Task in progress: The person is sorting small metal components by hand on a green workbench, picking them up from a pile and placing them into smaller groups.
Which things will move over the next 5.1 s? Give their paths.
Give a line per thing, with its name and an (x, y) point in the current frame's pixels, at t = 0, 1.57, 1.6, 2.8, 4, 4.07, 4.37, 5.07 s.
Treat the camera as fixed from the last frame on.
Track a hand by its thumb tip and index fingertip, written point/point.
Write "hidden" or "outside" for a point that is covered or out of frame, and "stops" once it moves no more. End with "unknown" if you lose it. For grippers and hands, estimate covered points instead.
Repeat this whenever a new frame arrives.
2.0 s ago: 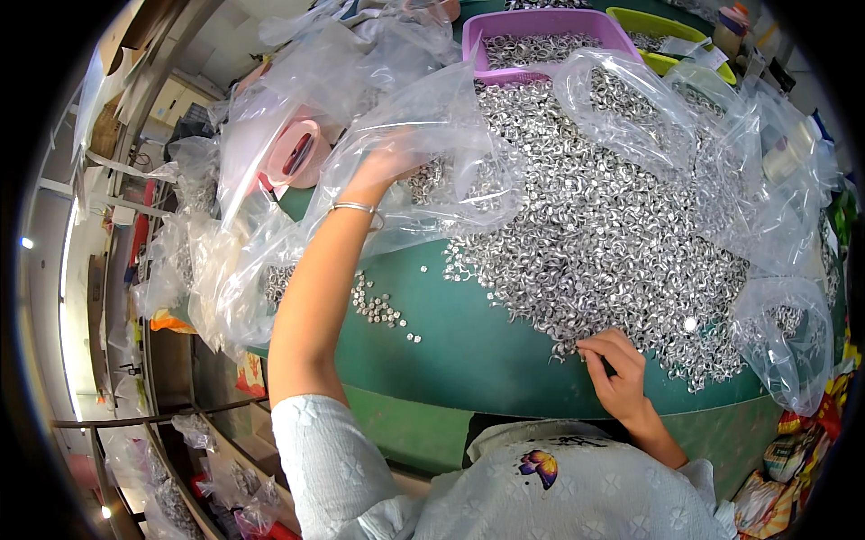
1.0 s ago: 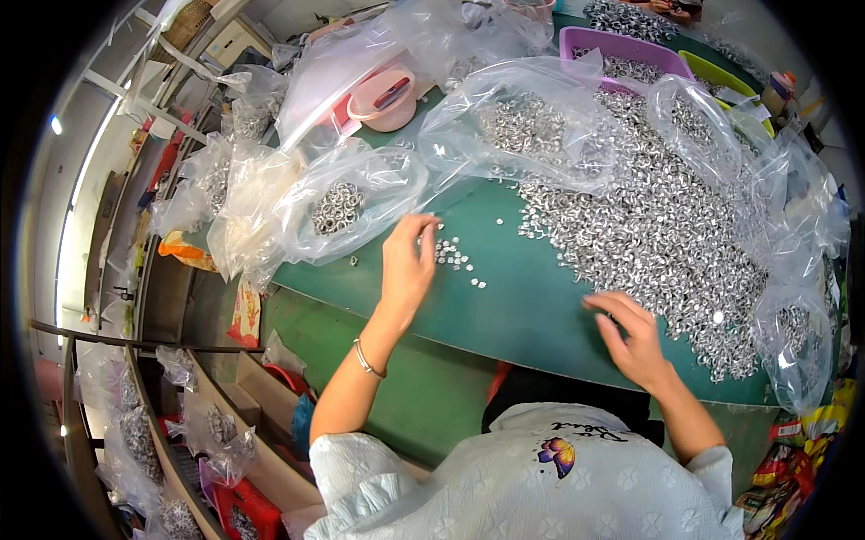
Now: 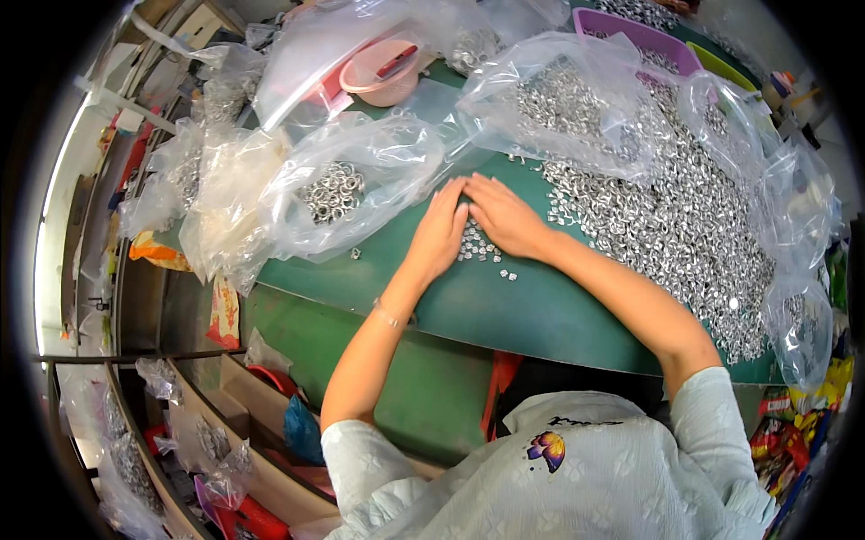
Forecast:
bunch of small round metal discs: (474, 243) hidden hidden (725, 261) hidden hidden hidden hidden
left hand: (464, 210)/(463, 182) (476, 336)/(496, 342) (477, 336)/(497, 342) (727, 236)/(731, 242) (614, 285)/(631, 262) (607, 284)/(624, 266) (628, 279)/(640, 250) (558, 275)/(576, 256)
right hand: (472, 211)/(464, 185) (488, 406)/(473, 381) (489, 406)/(473, 383) (778, 269)/(793, 254) (722, 308)/(730, 300) (725, 306)/(735, 296) (690, 247)/(713, 219) (672, 275)/(709, 240)

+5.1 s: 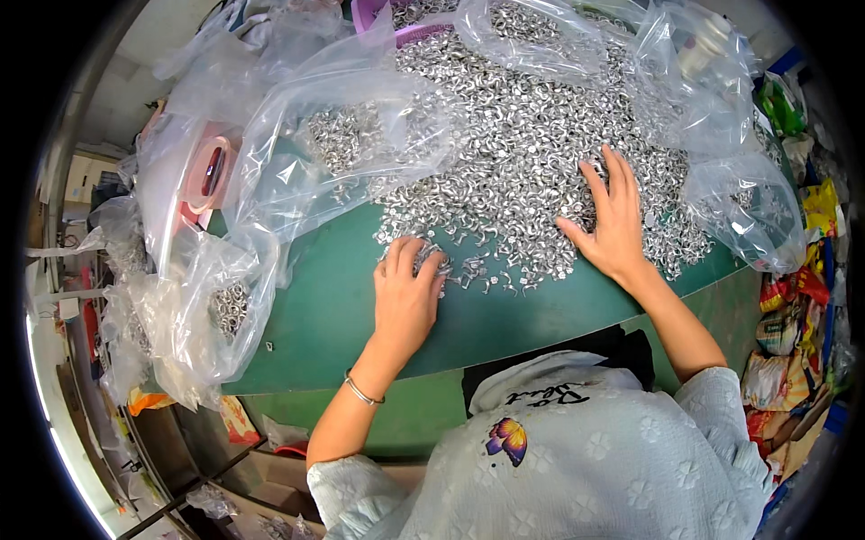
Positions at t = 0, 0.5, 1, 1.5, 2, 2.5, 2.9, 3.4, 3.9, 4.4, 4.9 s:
handful of curved silver metal clips: (427, 261) (421, 273) (394, 284) (394, 276) (369, 258) (356, 259) (357, 255) (372, 280) (369, 299) (364, 300) (345, 295)
left hand: (436, 279)/(442, 255) (429, 289)/(415, 249) (366, 266)/(363, 252) (393, 298)/(382, 256) (360, 272)/(350, 253) (412, 308)/(391, 271) (392, 301)/(375, 272) (326, 288)/(323, 277) (346, 311)/(339, 301) (352, 311)/(336, 291) (421, 330)/(416, 299)
right hand: (558, 218)/(584, 161) (559, 226)/(585, 172) (507, 296)/(497, 247) (424, 288)/(402, 245) (407, 270)/(382, 236) (397, 276)/(374, 246) (409, 259)/(386, 236) (368, 235)/(360, 228) (394, 290)/(371, 274) (441, 306)/(417, 274) (458, 281)/(434, 252)

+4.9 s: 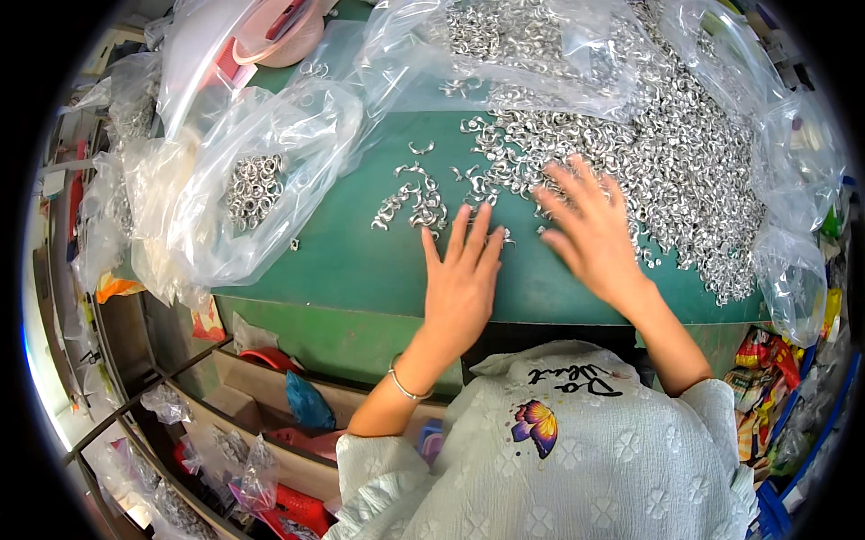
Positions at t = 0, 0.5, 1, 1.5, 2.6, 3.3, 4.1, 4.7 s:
left hand: (490, 266)/(499, 232) (468, 266)/(474, 231) (462, 233)/(467, 193) (483, 265)/(485, 238) (502, 284)/(495, 260) (475, 269)/(483, 247) (479, 271)/(487, 243) (465, 269)/(469, 256)
right hand: (551, 229)/(542, 190) (536, 252)/(511, 230) (558, 261)/(546, 213) (494, 232)/(477, 194) (549, 278)/(527, 251) (557, 268)/(552, 257) (523, 267)/(519, 255) (512, 250)/(507, 240)

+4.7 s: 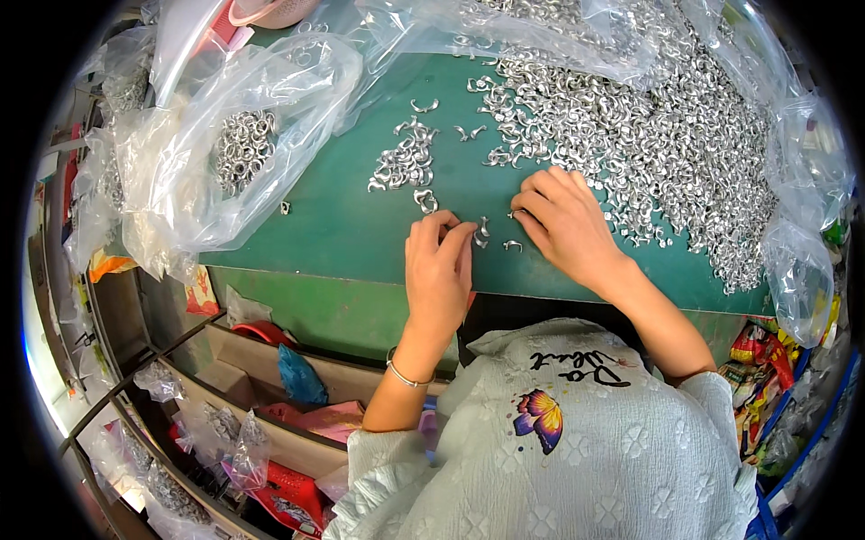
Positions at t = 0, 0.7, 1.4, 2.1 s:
left hand: (466, 237)/(471, 223) (504, 253)/(501, 236) (460, 239)/(437, 212) (435, 215)/(448, 182)
right hand: (517, 219)/(512, 208) (599, 259)/(591, 244) (507, 207)/(487, 176) (496, 230)/(488, 209)

